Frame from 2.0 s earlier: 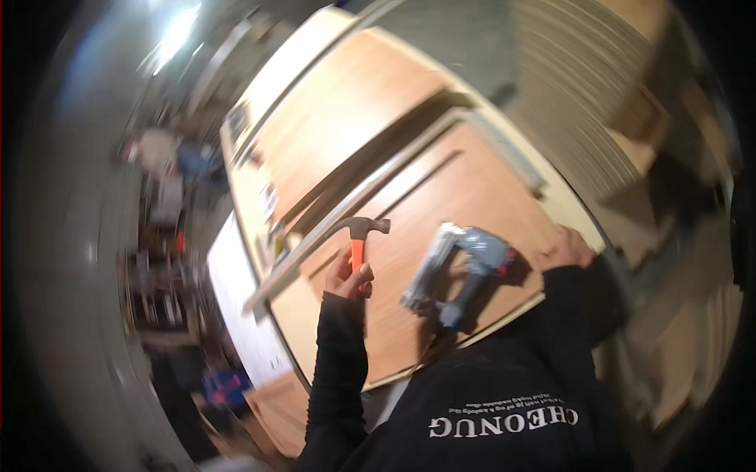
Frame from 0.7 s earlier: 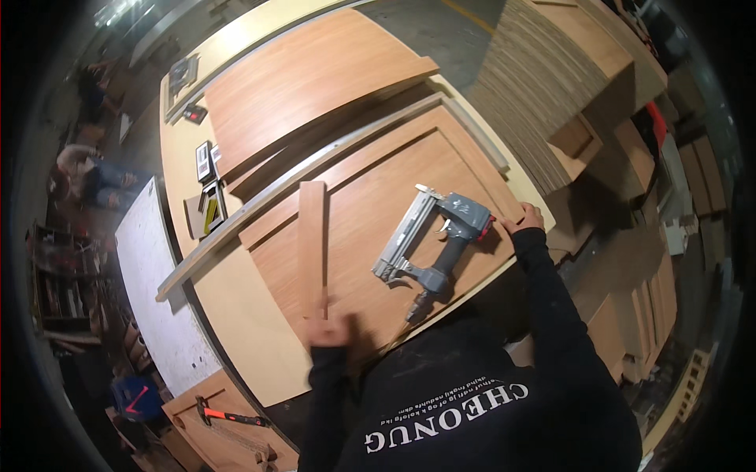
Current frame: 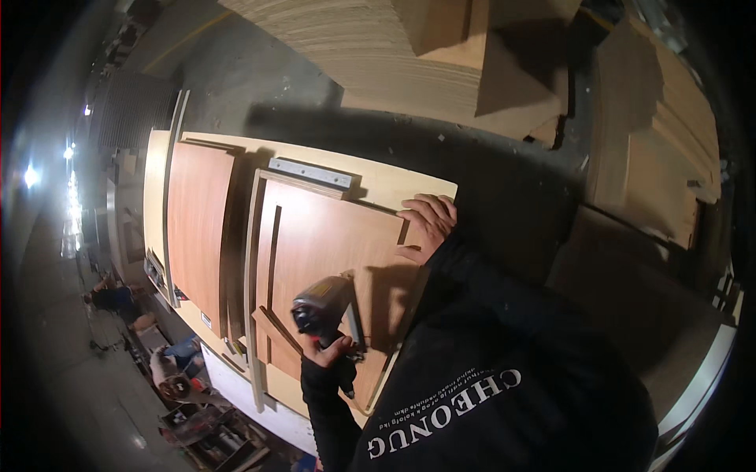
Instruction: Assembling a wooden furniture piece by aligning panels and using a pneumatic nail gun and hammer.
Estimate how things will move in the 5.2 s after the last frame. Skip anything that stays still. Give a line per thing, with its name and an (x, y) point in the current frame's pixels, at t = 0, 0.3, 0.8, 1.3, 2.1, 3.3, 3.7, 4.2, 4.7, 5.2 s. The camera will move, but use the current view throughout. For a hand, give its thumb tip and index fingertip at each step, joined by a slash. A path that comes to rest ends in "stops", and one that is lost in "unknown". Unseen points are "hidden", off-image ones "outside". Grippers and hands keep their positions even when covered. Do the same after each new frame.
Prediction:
gray pneumatic nail gun: (328, 316) (337, 284) (344, 268) (344, 266) (339, 439) (321, 398) stops
short wooden strip: (279, 334) (279, 334) (279, 334) (279, 334) (279, 334) (323, 349) (320, 341) (316, 352) (316, 355) (322, 343)
left hand: (343, 335)/(334, 316) (348, 310)/(343, 296) (351, 290)/(348, 275) (342, 280)/(345, 272) (356, 441)/(346, 439) (370, 394)/(348, 396) (365, 396)/(344, 395) stops
right hand: (402, 246)/(405, 214) (394, 248)/(402, 219) (396, 243)/(405, 220) (394, 245)/(400, 221) (351, 304)/(330, 286) (334, 375)/(304, 360) (329, 374)/(293, 352) unknown

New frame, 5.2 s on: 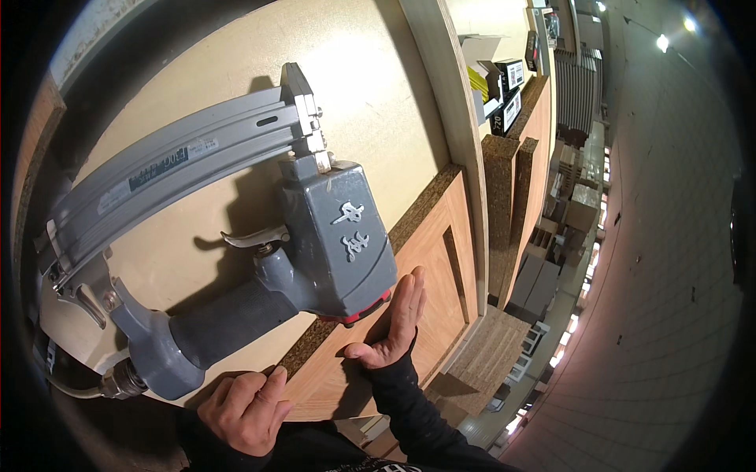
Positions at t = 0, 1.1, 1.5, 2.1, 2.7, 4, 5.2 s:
short wooden strip: (373, 316) (370, 333) (369, 333) (369, 330) (368, 335) (329, 279) (317, 277)
left hand: (284, 411)/(281, 379) (281, 414)/(279, 377) (282, 412)/(279, 377) (283, 411)/(280, 377) (281, 414)/(281, 376) (276, 367)/(277, 333) (406, 273)/(422, 222)
right hand: (340, 353)/(410, 276) (406, 283)/(442, 240) (407, 282)/(439, 239) unknown

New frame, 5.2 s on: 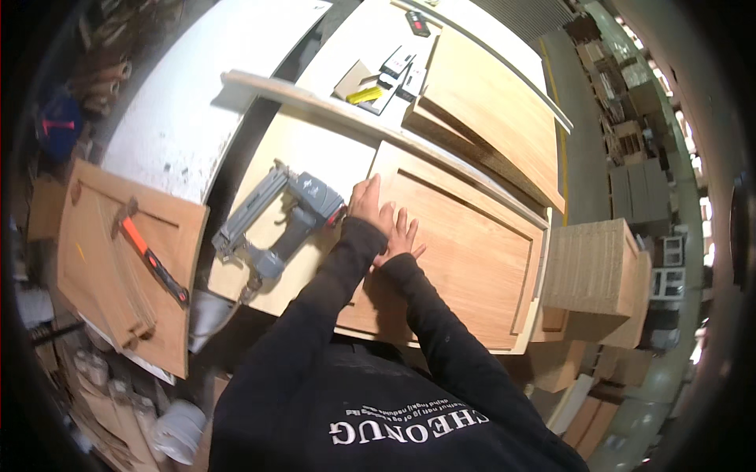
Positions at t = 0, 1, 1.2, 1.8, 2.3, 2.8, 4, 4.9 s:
gray pneumatic nail gun: (281, 224) (289, 205) (280, 201) (350, 153) (364, 145) (346, 134) (348, 133) (323, 211)
short wooden strip: (365, 242) (359, 232) (358, 230) (352, 228) stops
left hand: (386, 206)/(374, 177) (288, 232)/(274, 186) (294, 229)/(276, 187) (352, 168)/(350, 163) (366, 159)/(368, 151) (342, 150)/(344, 140) (349, 149)/(346, 142) (325, 233)/(329, 216)

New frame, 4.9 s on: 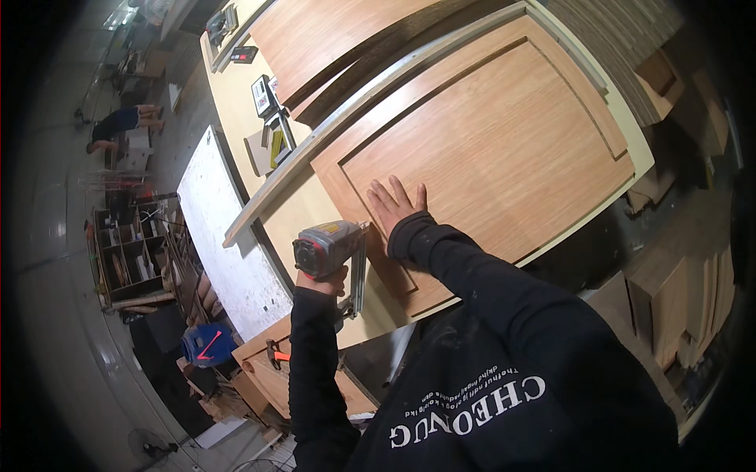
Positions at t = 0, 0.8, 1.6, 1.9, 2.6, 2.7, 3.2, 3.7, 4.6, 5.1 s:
gray pneumatic nail gun: (332, 255) (322, 261) (323, 265) (339, 295) (371, 323) (373, 322) (301, 289) (315, 275) stops
long wooden strip: (372, 33) (372, 33) (372, 33) (372, 33) (372, 33) (372, 33) (372, 33) (372, 33) (388, 22) (398, 57)
left hand: (344, 269)/(338, 252) (335, 274)/(329, 259) (338, 278)/(328, 259) (357, 310)/(348, 292) (377, 331)/(368, 313) (377, 331)/(371, 313) (301, 292)/(304, 294) (319, 289)/(305, 285) (411, 240)/(379, 227) (411, 240)/(380, 229)

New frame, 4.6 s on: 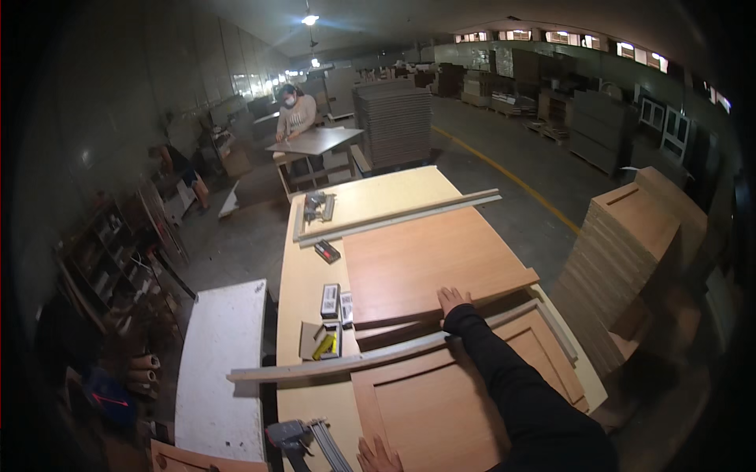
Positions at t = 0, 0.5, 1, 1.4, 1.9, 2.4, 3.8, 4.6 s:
long wooden strip: (449, 302) (452, 334) (511, 461) outside (499, 463) (518, 446) (487, 460) (498, 458)
left hand: (396, 453)/(375, 437) (396, 453)/(375, 438) outside outside outside outside outside outside
right hand: (444, 317)/(440, 294) (445, 326)/(437, 319) (476, 464)/(464, 448) (466, 468)/(458, 462) (535, 434)/(546, 408) (573, 405)/(574, 396) (585, 385)/(584, 380) (574, 394)/(574, 391)

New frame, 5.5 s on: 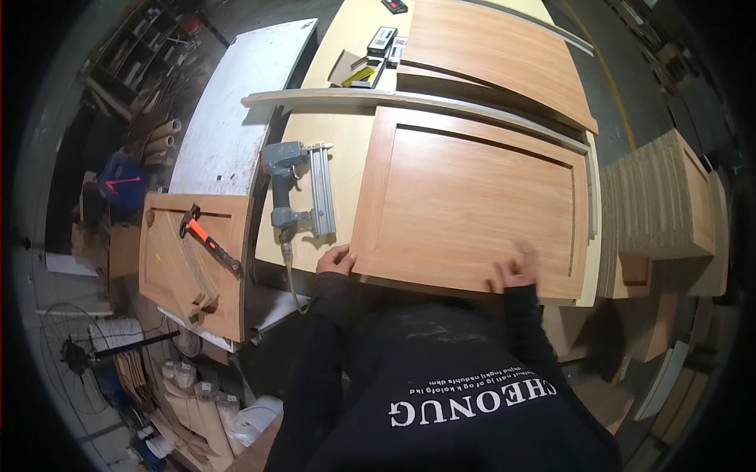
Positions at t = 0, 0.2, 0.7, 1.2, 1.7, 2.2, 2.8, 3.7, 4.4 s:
gray pneumatic nail gun: (295, 189) (295, 189) (295, 189) (295, 189) (295, 189) (295, 185) (255, 235) (326, 266) (303, 263)
long wooden strip: (467, 275) (465, 277) (453, 282) (448, 276) (448, 276) (480, 288) (479, 285) (475, 285) hidden
left hand: (353, 254)/(349, 246) (356, 255)/(352, 247) (370, 278)/(357, 251) (372, 281)/(358, 247) (363, 277)/(353, 248) (290, 188)/(283, 180) (247, 252)/(250, 243) (313, 285)/(326, 260) (297, 286)/(304, 266)
right hand: (498, 265)/(515, 244) (398, 288)/(398, 250) (391, 278)/(385, 237) (394, 283)/(388, 235) (390, 281)/(384, 234) (383, 283)/(377, 238) (378, 283)/(377, 231) (379, 282)/(374, 231) unknown

